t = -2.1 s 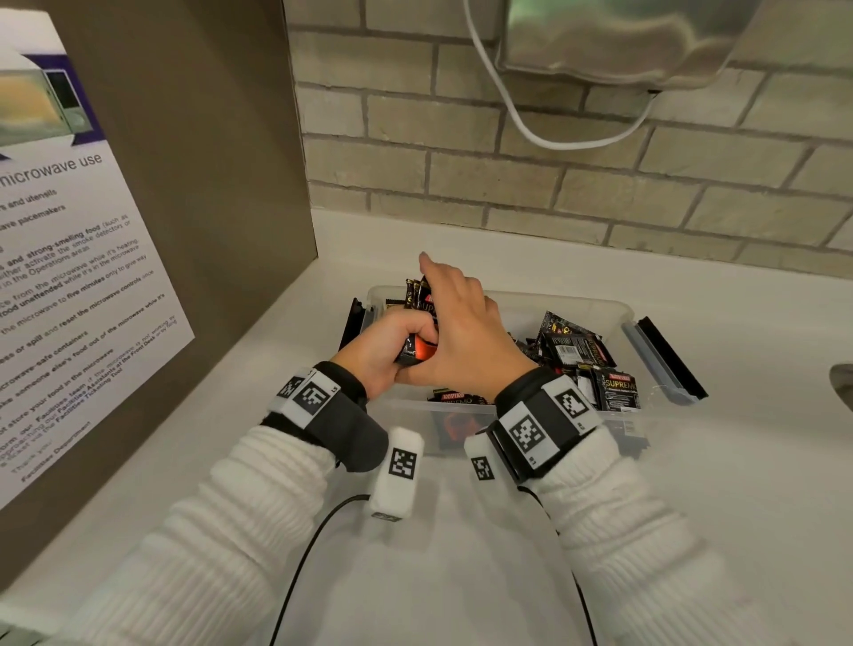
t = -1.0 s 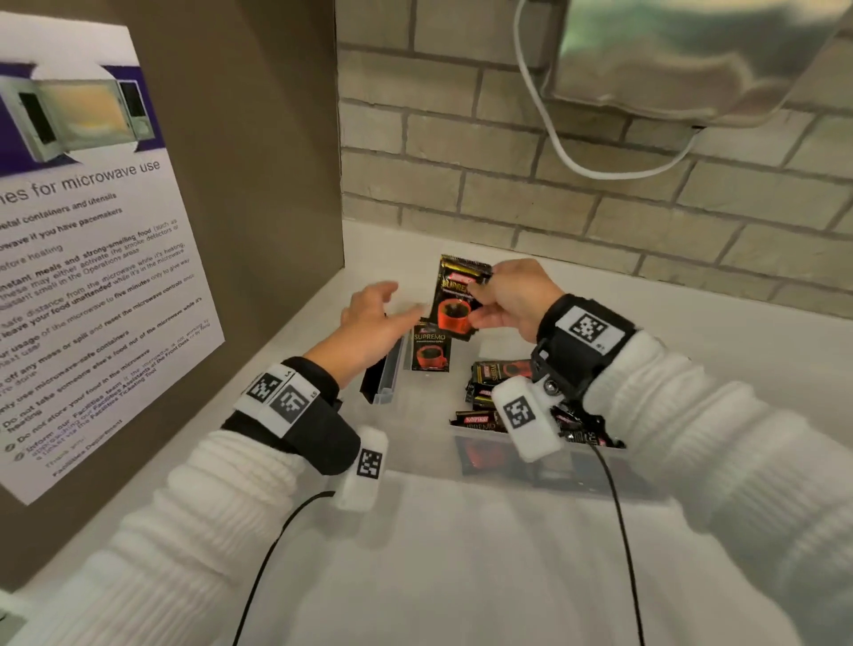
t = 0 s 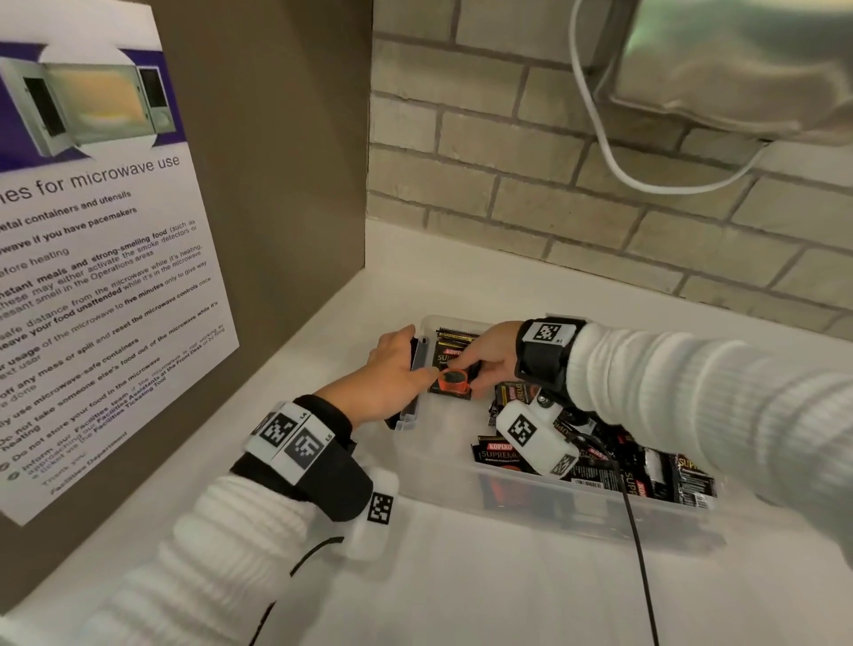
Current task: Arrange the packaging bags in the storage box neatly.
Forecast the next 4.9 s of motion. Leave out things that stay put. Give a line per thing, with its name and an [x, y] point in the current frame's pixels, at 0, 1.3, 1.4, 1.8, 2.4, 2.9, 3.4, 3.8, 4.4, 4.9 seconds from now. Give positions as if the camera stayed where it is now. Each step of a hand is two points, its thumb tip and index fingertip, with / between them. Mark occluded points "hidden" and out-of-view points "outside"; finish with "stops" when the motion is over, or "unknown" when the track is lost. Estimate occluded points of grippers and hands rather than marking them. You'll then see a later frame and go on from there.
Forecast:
stack of black coffee sachets: hidden hidden hidden hidden hidden [587, 407] [511, 366] [495, 374] [521, 358] [512, 363]
left hand: [449, 364]/[419, 333] [436, 368]/[414, 327] [437, 368]/[416, 327] [435, 371]/[424, 339] [437, 368]/[426, 342] [445, 352]/[433, 315] [516, 359]/[538, 343] [499, 369]/[510, 349] [495, 354]/[503, 286] [495, 353]/[488, 331]
right hand: [448, 384]/[451, 374] [462, 375]/[459, 374] [464, 378]/[461, 375] [498, 379]/[515, 377] [616, 496]/[582, 448] [604, 420]/[608, 413] [505, 377]/[500, 355] [601, 369]/[607, 363] [532, 370]/[524, 353] [540, 368]/[534, 363]

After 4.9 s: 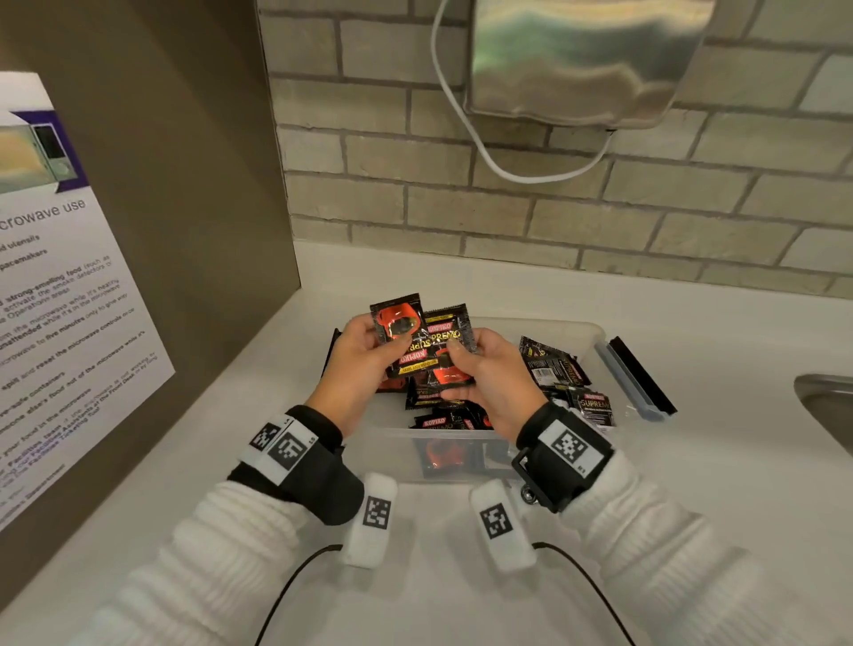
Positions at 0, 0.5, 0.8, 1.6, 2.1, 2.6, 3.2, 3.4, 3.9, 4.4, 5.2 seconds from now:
stack of black coffee sachets: [424, 341] [434, 336] [430, 358] [449, 335] [441, 338] [450, 344] [443, 346] [443, 348] [435, 356] [429, 339] [450, 333]
left hand: [407, 334]/[400, 317] [403, 314]/[416, 306] [427, 326]/[443, 333] [424, 348]/[433, 331] [426, 338]/[412, 319] [424, 339]/[432, 317] [420, 345]/[431, 322] [423, 343]/[433, 319] [419, 344]/[432, 318] [361, 304]/[377, 291] [442, 335]/[454, 324]
right hand: [448, 341]/[444, 338] [465, 342]/[481, 315] [465, 327]/[447, 327] [468, 329]/[453, 321] [450, 343]/[442, 335] [455, 347]/[451, 326] [449, 348]/[448, 302] [446, 346]/[444, 319] [440, 346]/[439, 339] [457, 343]/[449, 329] [469, 330]/[477, 303]

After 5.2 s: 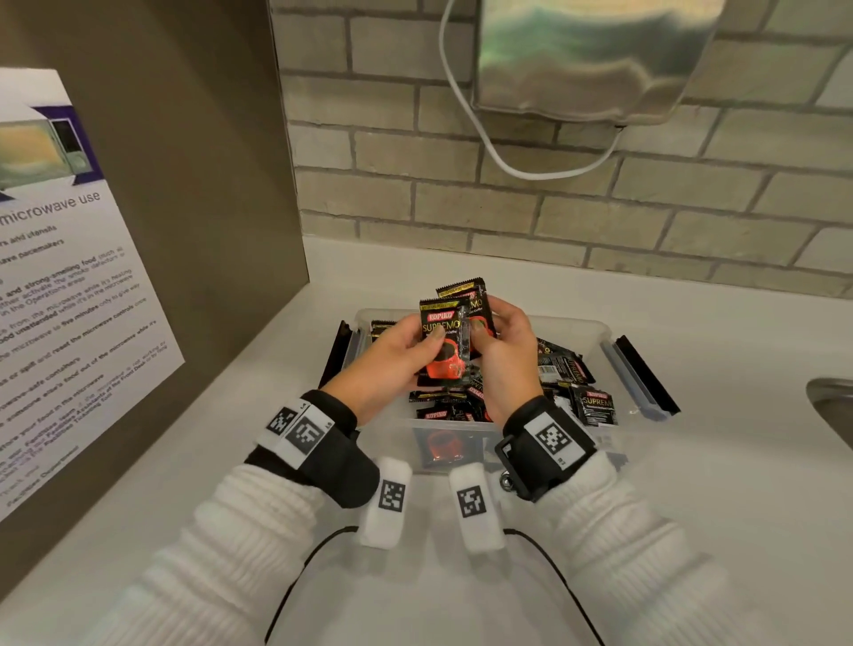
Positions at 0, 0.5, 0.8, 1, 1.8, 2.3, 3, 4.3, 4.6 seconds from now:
stack of black coffee sachets: [452, 328] [433, 324] [427, 332] [423, 330] [427, 332] [426, 326] [437, 303] hidden [389, 363]
left hand: [443, 330]/[456, 319] [428, 319]/[414, 296] [419, 310]/[425, 307] [435, 312]/[447, 299] [449, 327]/[463, 327] [436, 337]/[433, 312] [388, 329]/[370, 299] [370, 345]/[364, 341] [371, 344]/[360, 338]
right hand: [471, 325]/[479, 299] [450, 318]/[438, 309] [427, 339]/[420, 308] [421, 334]/[419, 294] [414, 377]/[421, 277] [411, 334]/[446, 257] [443, 308]/[448, 305] unknown

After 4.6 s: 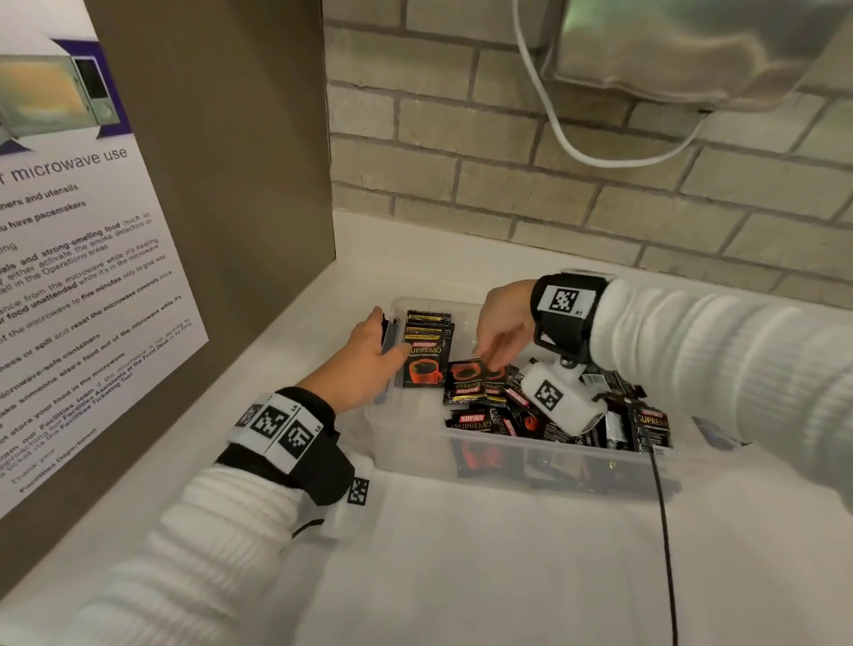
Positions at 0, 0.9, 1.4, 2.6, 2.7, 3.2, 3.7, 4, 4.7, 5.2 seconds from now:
handful of black coffee sachets: [476, 382] [501, 393] [524, 351] [482, 329] [477, 336] [466, 342] [461, 335] [481, 341] [503, 335] [475, 327]
left hand: [408, 338]/[395, 328] [407, 340]/[397, 334] [408, 342]/[396, 333] [489, 330]/[488, 313] [482, 324]/[487, 312] [463, 296]/[474, 312] [469, 327]/[455, 303] [473, 331]/[466, 307] [461, 349]/[471, 308] [470, 337]/[455, 300]
right hand: [478, 360]/[481, 364] [543, 399]/[476, 385] [540, 349]/[528, 339] [501, 323]/[481, 325] [493, 334]/[477, 334] [495, 334]/[497, 321] [560, 314]/[562, 307] [520, 347]/[580, 289] [531, 327]/[526, 321] [499, 334]/[490, 315]

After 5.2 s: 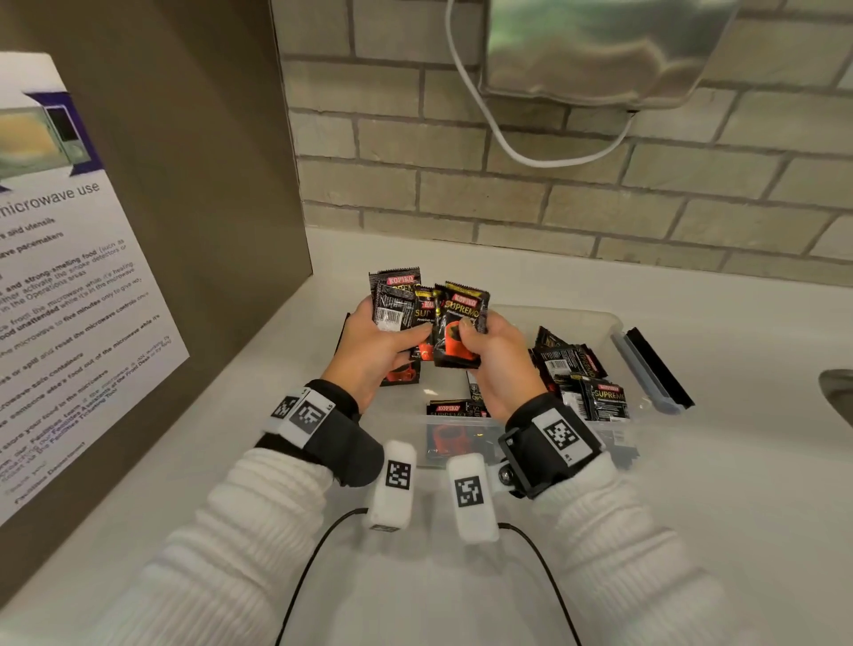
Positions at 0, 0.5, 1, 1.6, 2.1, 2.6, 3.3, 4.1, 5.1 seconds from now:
handful of black coffee sachets: [432, 320] [449, 312] [445, 338] [445, 323] [442, 328] [436, 327] [413, 331] [401, 335] [425, 288]
left hand: [430, 330]/[415, 298] [406, 305]/[403, 286] [422, 349]/[440, 329] [398, 304]/[409, 291] [405, 297]/[449, 315] [420, 306]/[429, 301] [423, 291]/[453, 307] [427, 273]/[439, 293] [443, 291]/[453, 287]
right hand: [456, 325]/[448, 309] [488, 320]/[491, 311] [453, 338]/[445, 321] [454, 331]/[461, 312] [449, 329]/[454, 301] [447, 332]/[450, 301] [397, 390]/[416, 276] [387, 376]/[388, 272] [416, 326]/[419, 242]

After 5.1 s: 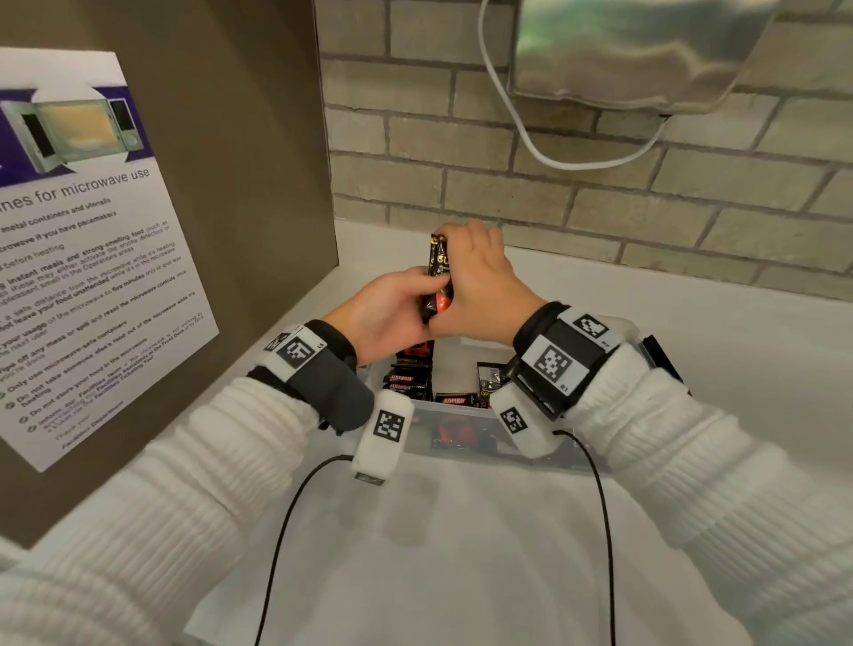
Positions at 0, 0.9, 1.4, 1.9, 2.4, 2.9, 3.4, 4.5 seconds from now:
stack of black coffee sachets: [412, 366] hidden hidden [421, 352] [412, 341] [407, 345] [399, 341] hidden
handful of black coffee sachets: [437, 281] [496, 332] [533, 381] [538, 365] [445, 334] [442, 351] [432, 346] [411, 358]
right hand: [427, 317]/[435, 237] [504, 322]/[498, 321] [538, 371]/[536, 370] [537, 350]/[528, 342] [449, 327]/[438, 313] [439, 337]/[441, 330] [437, 336]/[433, 326] [403, 356]/[409, 333]

